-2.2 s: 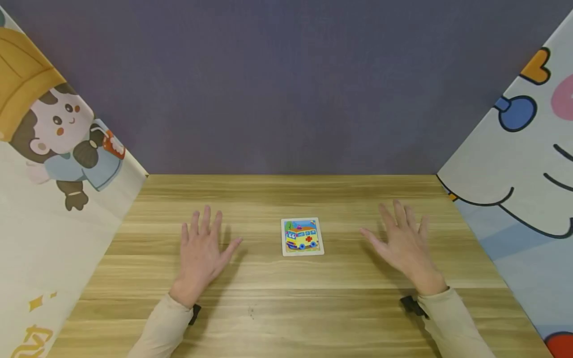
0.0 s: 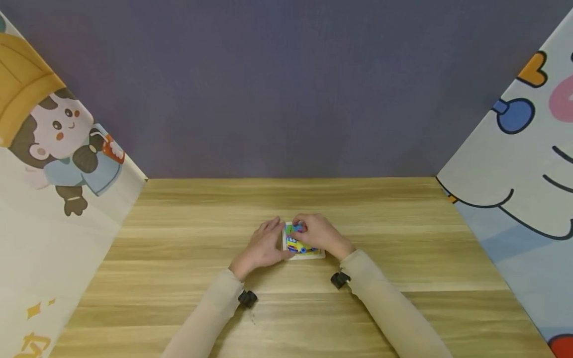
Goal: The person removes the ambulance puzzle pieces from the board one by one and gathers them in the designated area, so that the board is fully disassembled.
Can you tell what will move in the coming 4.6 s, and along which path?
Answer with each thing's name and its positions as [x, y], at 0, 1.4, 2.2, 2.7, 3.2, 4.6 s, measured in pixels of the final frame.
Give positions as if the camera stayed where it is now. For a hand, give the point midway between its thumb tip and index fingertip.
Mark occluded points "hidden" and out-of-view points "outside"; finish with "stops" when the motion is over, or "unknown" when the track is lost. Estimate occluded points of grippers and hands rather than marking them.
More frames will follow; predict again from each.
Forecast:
green tree puzzle piece: [290, 230] [289, 228] [294, 225] [299, 227] [307, 228] [356, 219]
right hand: [292, 232] [292, 232] [299, 223] [306, 224] [312, 226] [361, 215]

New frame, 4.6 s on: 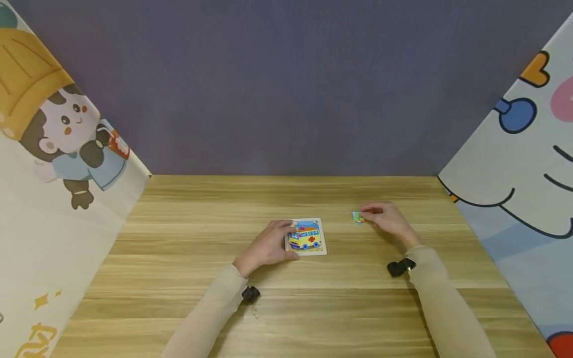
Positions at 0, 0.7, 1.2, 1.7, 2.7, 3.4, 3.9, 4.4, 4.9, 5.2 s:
right hand: [363, 213] [370, 211] [370, 212] [357, 212] [310, 222] [296, 227] [297, 226] [297, 230] [300, 225] [303, 222]

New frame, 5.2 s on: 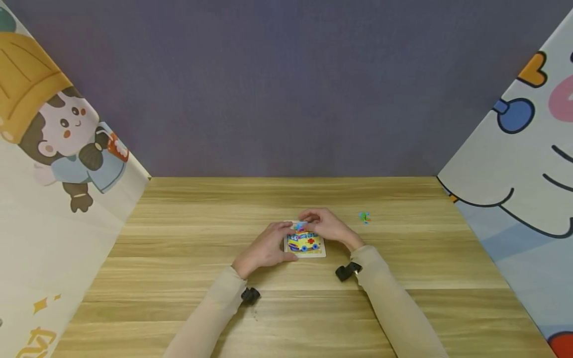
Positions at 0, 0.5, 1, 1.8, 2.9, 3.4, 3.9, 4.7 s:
blue puzzle piece with red siren: [300, 226] [304, 227] [303, 226] [307, 225] [327, 222] [338, 221] [352, 216] [374, 212]
right hand: [302, 223] [303, 229] [305, 229] [313, 222] [327, 222] [339, 222] [355, 216] [377, 213]

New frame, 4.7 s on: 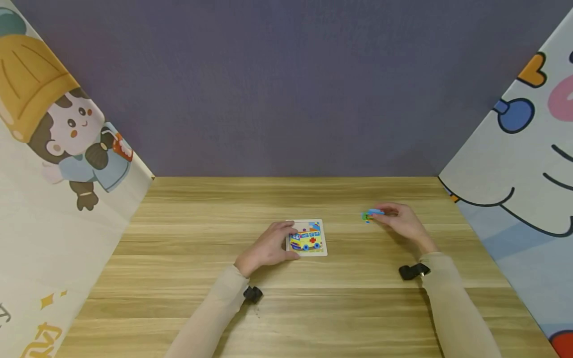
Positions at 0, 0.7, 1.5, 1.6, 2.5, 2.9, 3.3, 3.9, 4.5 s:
right hand: [378, 212] [384, 216] [385, 215] [385, 214] [357, 220] [344, 223] [330, 225] [315, 225] [314, 225]

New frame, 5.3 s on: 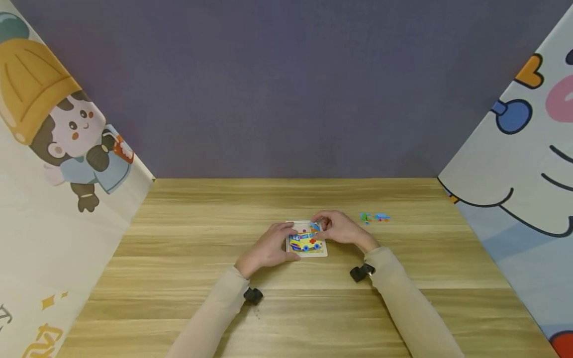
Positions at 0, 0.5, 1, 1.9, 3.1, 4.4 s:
blue and orange corner puzzle piece: [315, 227] [315, 229] [316, 230] [318, 225] [343, 219] [377, 214]
right hand: [314, 231] [314, 233] [315, 234] [319, 229] [345, 223] [380, 216]

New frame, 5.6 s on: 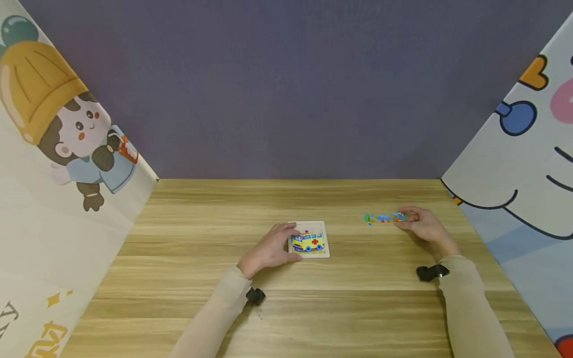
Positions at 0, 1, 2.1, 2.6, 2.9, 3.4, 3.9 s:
right hand: [402, 218] [403, 218] [370, 222] [350, 228] [341, 230] [315, 232] [304, 236]

